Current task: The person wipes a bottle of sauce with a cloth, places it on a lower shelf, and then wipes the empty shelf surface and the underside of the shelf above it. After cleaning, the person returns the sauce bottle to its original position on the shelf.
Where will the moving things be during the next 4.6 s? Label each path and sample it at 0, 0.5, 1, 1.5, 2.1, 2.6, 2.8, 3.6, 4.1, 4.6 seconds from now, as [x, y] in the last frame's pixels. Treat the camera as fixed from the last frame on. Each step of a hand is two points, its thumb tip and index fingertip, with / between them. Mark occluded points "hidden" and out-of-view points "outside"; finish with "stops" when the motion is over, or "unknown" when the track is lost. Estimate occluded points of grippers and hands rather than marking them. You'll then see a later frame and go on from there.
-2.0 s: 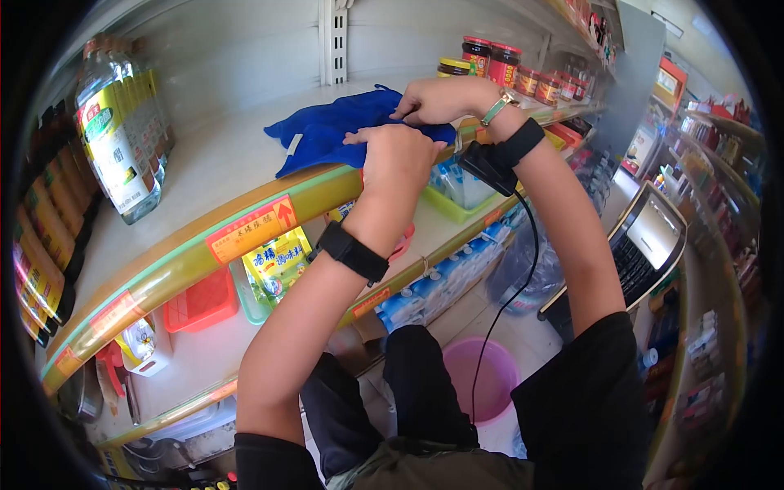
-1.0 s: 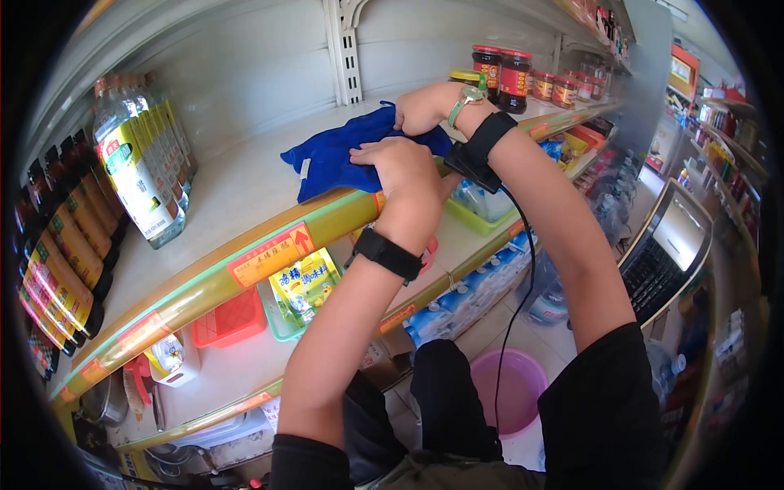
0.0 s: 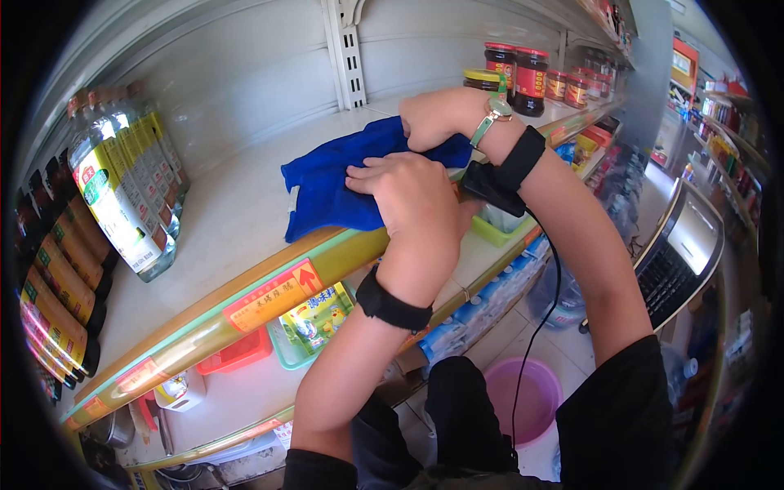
blue cloth: [349, 175] [348, 164] [348, 167] [364, 167] [372, 168] [346, 170] [343, 167] [354, 173] [387, 153] [335, 180]
left hand: [462, 205]/[389, 169] [458, 206]/[384, 162] [453, 218]/[390, 190] [436, 217]/[399, 192] [415, 218]/[399, 191] [408, 190]/[392, 172] [421, 181]/[407, 156] [399, 205]/[386, 179] [411, 207]/[402, 172] [423, 154]/[411, 123]
right hand: [420, 141]/[425, 135] [415, 145]/[415, 135] [424, 158]/[434, 155] [446, 154]/[447, 166] [451, 160]/[450, 170] [437, 159]/[438, 168] [435, 157]/[440, 166] [449, 157]/[445, 167] [452, 169]/[451, 163] [467, 89]/[479, 117]

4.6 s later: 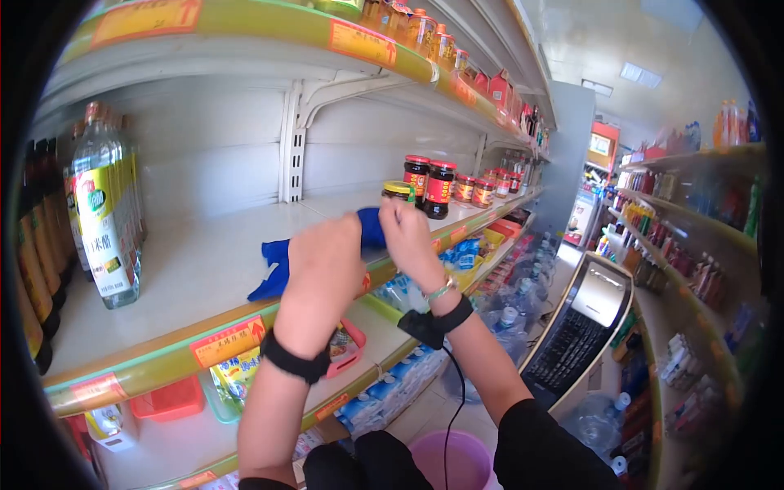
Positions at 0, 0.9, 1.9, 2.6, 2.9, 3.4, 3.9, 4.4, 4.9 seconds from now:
blue cloth: [284, 260] [388, 137] [376, 159] [359, 97] [363, 101] [360, 92] [371, 96] [357, 91] [368, 89]
left hand: [347, 248]/[342, 226] [384, 81]/[377, 80] [375, 96]/[382, 74] [378, 102]/[373, 81] [390, 111]/[381, 81] [376, 100]/[372, 80] [397, 112]/[386, 83] [383, 99]/[373, 82] [391, 105]/[383, 78]
right hand: [382, 203]/[389, 223] [389, 112]/[401, 97] [373, 113]/[385, 78] [380, 101]/[394, 67] [395, 111]/[405, 70] [381, 101]/[398, 64] [397, 115]/[410, 72] [380, 101]/[385, 66] [393, 113]/[401, 75]

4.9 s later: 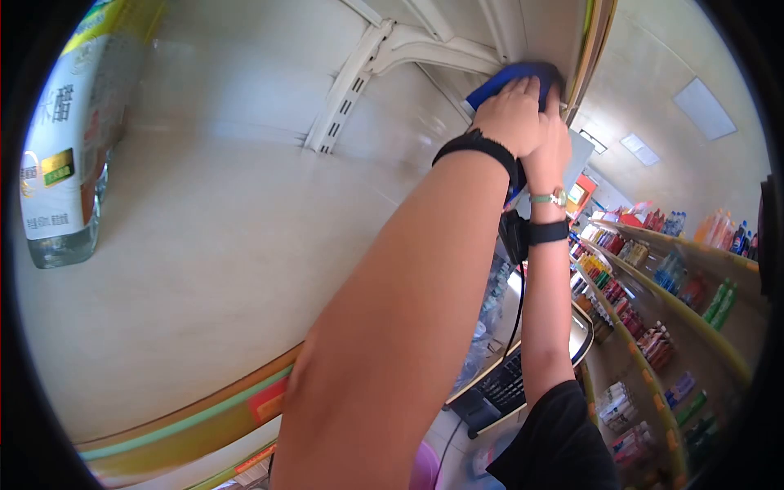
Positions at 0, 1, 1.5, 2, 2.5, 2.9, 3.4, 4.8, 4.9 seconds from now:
blue cloth: [508, 78] [491, 74] [504, 74] [509, 71] [501, 70] [507, 71] [498, 75] [494, 74] [490, 73]
left hand: [538, 111]/[529, 78] [534, 101]/[510, 71] [547, 99]/[524, 75] [532, 90]/[524, 75] [540, 96]/[517, 78] [540, 96]/[529, 80] [537, 101]/[518, 76] [532, 110]/[521, 75] [528, 106]/[514, 72]
right hand: [518, 114]/[543, 85] [507, 101]/[531, 71] [511, 117]/[549, 94] [506, 96]/[519, 99] [501, 110]/[550, 89] [506, 94]/[526, 93] [509, 113]/[536, 91] [511, 109]/[540, 80] [504, 105]/[532, 73]

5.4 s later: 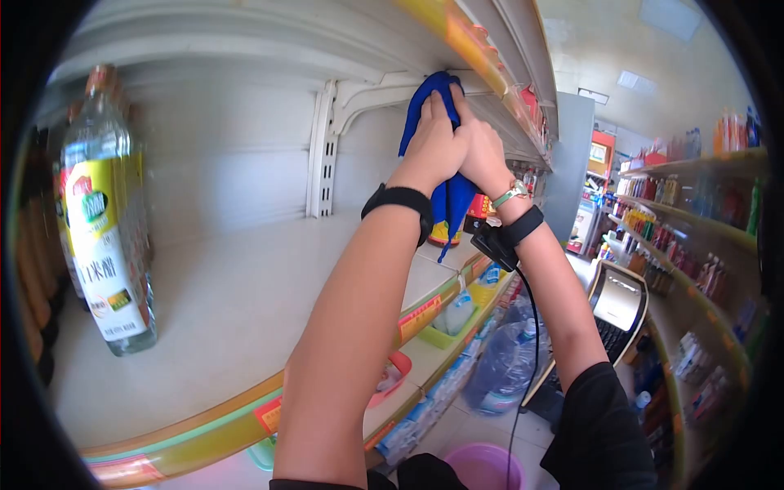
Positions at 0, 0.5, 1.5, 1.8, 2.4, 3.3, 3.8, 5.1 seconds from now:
blue cloth: [443, 178] [454, 158] [457, 187] [467, 187] [471, 179] [474, 159] [467, 135] [450, 164]
left hand: [460, 124]/[432, 91] [449, 111]/[432, 92] [455, 128]/[430, 112] [474, 131]/[446, 105] [454, 140]/[423, 94] [479, 141]/[425, 102] [474, 129]/[429, 114] [435, 122]/[412, 108]
right hand: [448, 135]/[458, 85] [446, 114]/[459, 70] [451, 135]/[446, 91] [474, 133]/[477, 86] [491, 169]/[489, 126] [518, 137]/[510, 146] [521, 118]/[506, 147] [454, 117]/[452, 100]

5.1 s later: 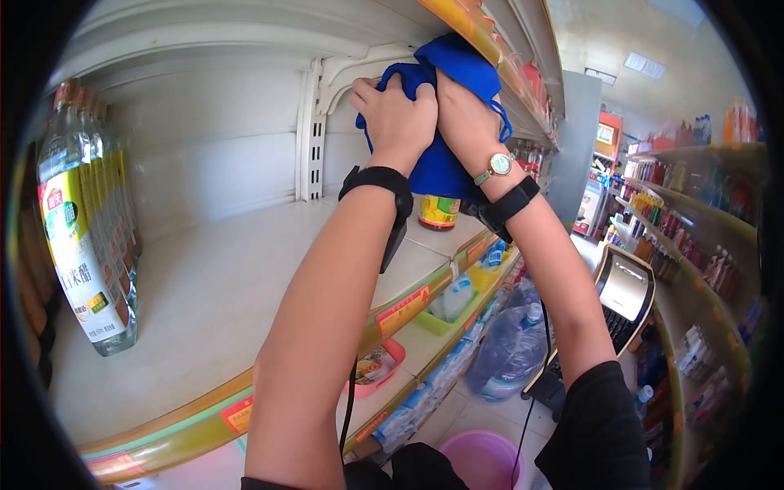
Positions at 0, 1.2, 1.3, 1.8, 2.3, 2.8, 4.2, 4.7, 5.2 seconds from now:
blue cloth: [439, 141] [432, 117] [429, 114] [432, 122] [442, 121] [436, 116] [414, 128] [414, 136] [419, 128]
left hand: [420, 96]/[396, 82] [413, 81]/[404, 62] [417, 81]/[408, 61] [418, 80]/[401, 59] [422, 70]/[401, 58] [422, 82]/[401, 58] [411, 86]/[405, 67] [410, 86]/[410, 74] [419, 89]/[408, 70]
right hand: [442, 90]/[439, 70] [450, 95]/[444, 70] [449, 93]/[442, 69] [435, 97]/[423, 64] [434, 101]/[425, 70] [445, 103]/[442, 72] [423, 112]/[417, 88] [421, 119]/[418, 87] [431, 113]/[427, 87]

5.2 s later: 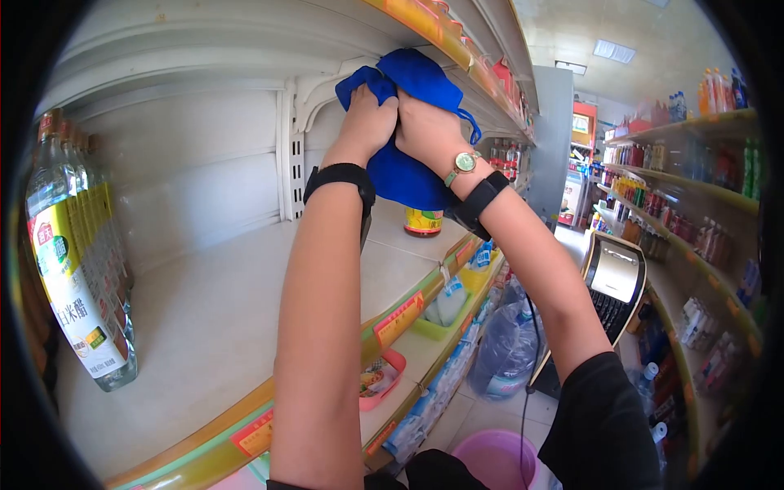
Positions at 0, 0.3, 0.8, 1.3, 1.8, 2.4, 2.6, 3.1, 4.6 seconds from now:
blue cloth: [397, 137] [413, 146] [387, 147] stops
left hand: [394, 99]/[381, 81] [397, 101]/[377, 77] [374, 102]/[368, 91] [384, 100]/[378, 85] [369, 93]/[376, 90] [378, 101]/[377, 90] stops
right hand: [407, 122]/[401, 97] [427, 132]/[415, 94] [393, 128]/[382, 103] [399, 119]/[390, 91] [387, 111]/[381, 87] [395, 125]/[388, 85] [389, 117]/[386, 96] [389, 120]/[381, 93] [391, 120]/[378, 84]

